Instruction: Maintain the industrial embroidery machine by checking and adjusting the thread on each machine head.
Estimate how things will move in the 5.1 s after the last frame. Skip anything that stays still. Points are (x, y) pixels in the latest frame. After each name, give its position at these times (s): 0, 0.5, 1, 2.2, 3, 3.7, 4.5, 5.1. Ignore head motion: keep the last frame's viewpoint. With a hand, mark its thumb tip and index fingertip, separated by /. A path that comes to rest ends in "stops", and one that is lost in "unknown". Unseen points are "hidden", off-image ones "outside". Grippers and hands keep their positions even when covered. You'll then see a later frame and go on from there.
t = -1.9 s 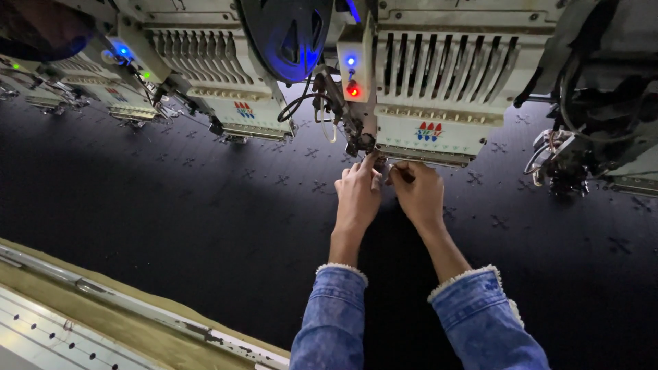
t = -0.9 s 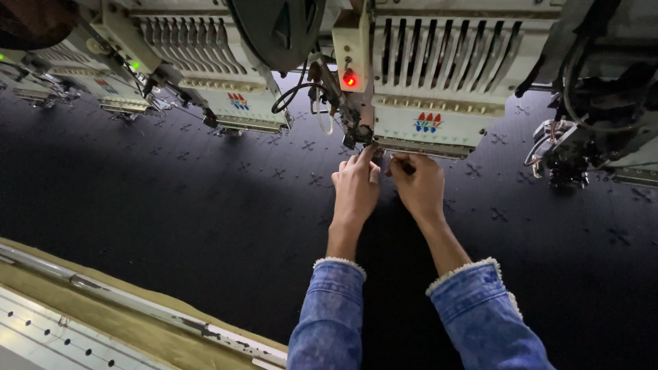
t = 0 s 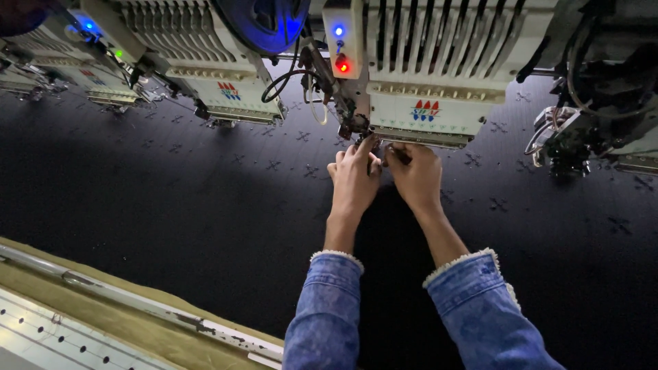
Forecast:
thin embroidery thread: (385, 147) (383, 146) (384, 155) (372, 158) (371, 152) (377, 158) (369, 158) (375, 156)
left hand: (378, 165)/(376, 136) (377, 161)/(373, 141) (386, 150)/(386, 146) (366, 152)/(368, 160) (358, 150)/(360, 147) (376, 141)/(374, 165) (356, 135)/(368, 164) (367, 157)/(369, 155)
right hand: (389, 150)/(389, 145) (389, 148)/(388, 144) (375, 215)/(371, 201) (389, 160)/(381, 159) (386, 156)/(380, 154) (380, 157)/(378, 156) (382, 158)/(374, 153) (386, 158)/(376, 154)

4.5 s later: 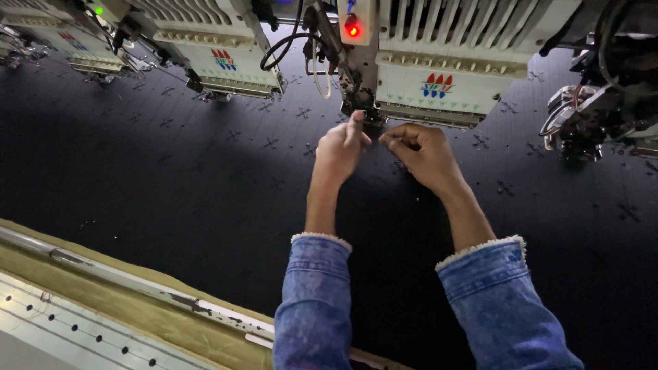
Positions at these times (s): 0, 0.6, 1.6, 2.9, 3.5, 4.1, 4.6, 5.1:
thin embroidery thread: (375, 139) (381, 137) (388, 124) stops
left hand: (362, 113)/(373, 145) (373, 137)/(374, 135) (374, 128)/(376, 125) (378, 137)/(378, 109) (378, 138)/(378, 108) (383, 141)/(381, 114) (378, 140)/(378, 115) (378, 138)/(379, 109)
right hand: (389, 138)/(380, 133) (393, 139)/(383, 134) (398, 125)/(394, 126) (398, 122)/(393, 128) (398, 122)/(394, 131) (399, 123)/(394, 123) (399, 124)/(394, 122) (400, 122)/(393, 129)

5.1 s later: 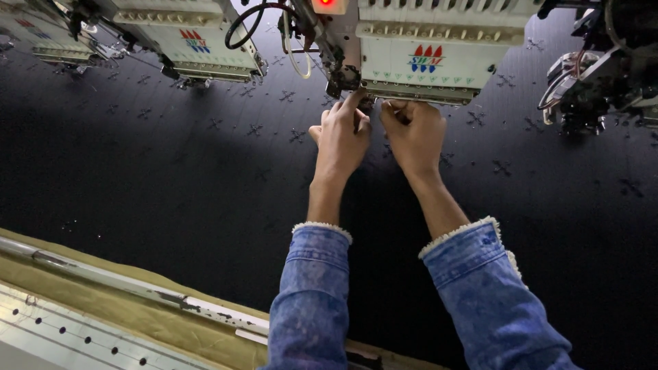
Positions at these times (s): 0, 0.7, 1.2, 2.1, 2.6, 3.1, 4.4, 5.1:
thin embroidery thread: (377, 102) (377, 101) (377, 101) (376, 102) (378, 103) (377, 103) (369, 111) (368, 114)
left hand: (367, 120)/(367, 88) (366, 121)/(367, 88) (366, 121)/(366, 88) (369, 119)/(365, 93) (367, 108)/(365, 88) (368, 109)/(366, 88) (364, 101)/(366, 118) (362, 105)/(357, 114)
right hand: (388, 102)/(381, 109) (389, 101)/(381, 110) (387, 101)/(384, 105) (387, 102)/(382, 104) (388, 104)/(382, 102) (388, 104)/(384, 103) (378, 117)/(372, 112) (377, 115)/(370, 109)

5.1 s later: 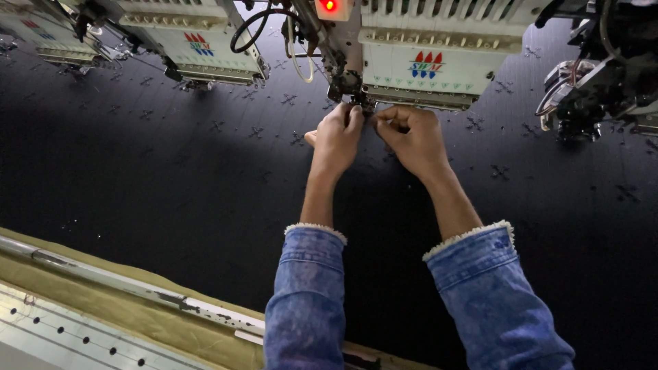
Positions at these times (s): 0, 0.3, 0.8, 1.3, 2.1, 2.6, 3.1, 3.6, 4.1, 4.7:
thin embroidery thread: (369, 117) (370, 115) (377, 109) (379, 105) (378, 106) (377, 106) (378, 105) (378, 106) (379, 104) (375, 108)
left hand: (363, 108)/(358, 117) (346, 99)/(351, 118) (360, 109)/(360, 111) (365, 116)/(368, 103) (366, 118)/(368, 95) (372, 117)/(370, 96) (372, 114)/(369, 100) (372, 107)/(369, 97) (368, 110)/(365, 103) (326, 118)/(322, 111)
right hand: (378, 118)/(371, 111) (379, 115)/(376, 114) (388, 109)/(388, 110) (388, 107)/(387, 107) (387, 106)/(385, 107) (390, 106)/(385, 112) (389, 105)/(385, 109) (389, 105)/(384, 115) (390, 101)/(386, 106) (396, 120)/(383, 108)

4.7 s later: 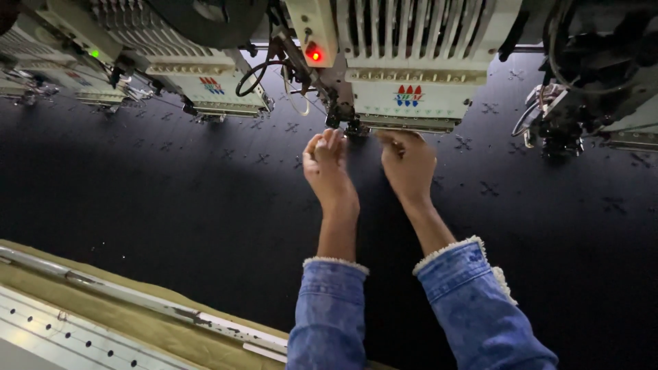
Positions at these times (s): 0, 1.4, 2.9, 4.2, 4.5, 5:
thin embroidery thread: (368, 133) (363, 136) (368, 151) hidden hidden hidden
left hand: (323, 143)/(321, 137) (308, 145)/(322, 153) (369, 173)/(374, 183) (359, 226)/(352, 220) (354, 275)/(355, 267) (381, 336)/(399, 351)
right hand: (388, 142)/(376, 132) (382, 140)/(370, 133) (378, 132)/(365, 131) (363, 175)/(354, 172) (386, 307)/(372, 323) (438, 337)/(429, 341)

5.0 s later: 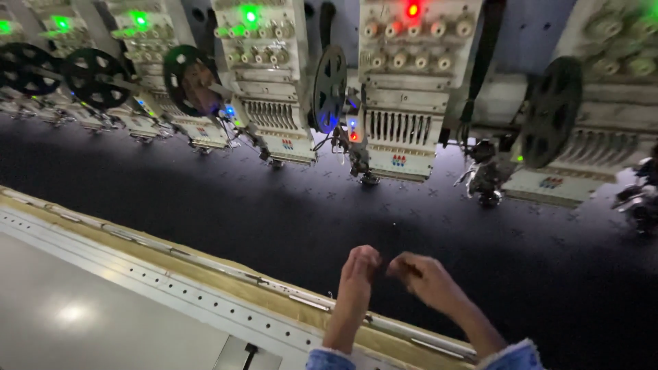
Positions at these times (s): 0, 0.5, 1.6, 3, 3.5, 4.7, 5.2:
left hand: (363, 252)/(371, 264) outside unknown
right hand: (394, 269)/(389, 275) outside unknown

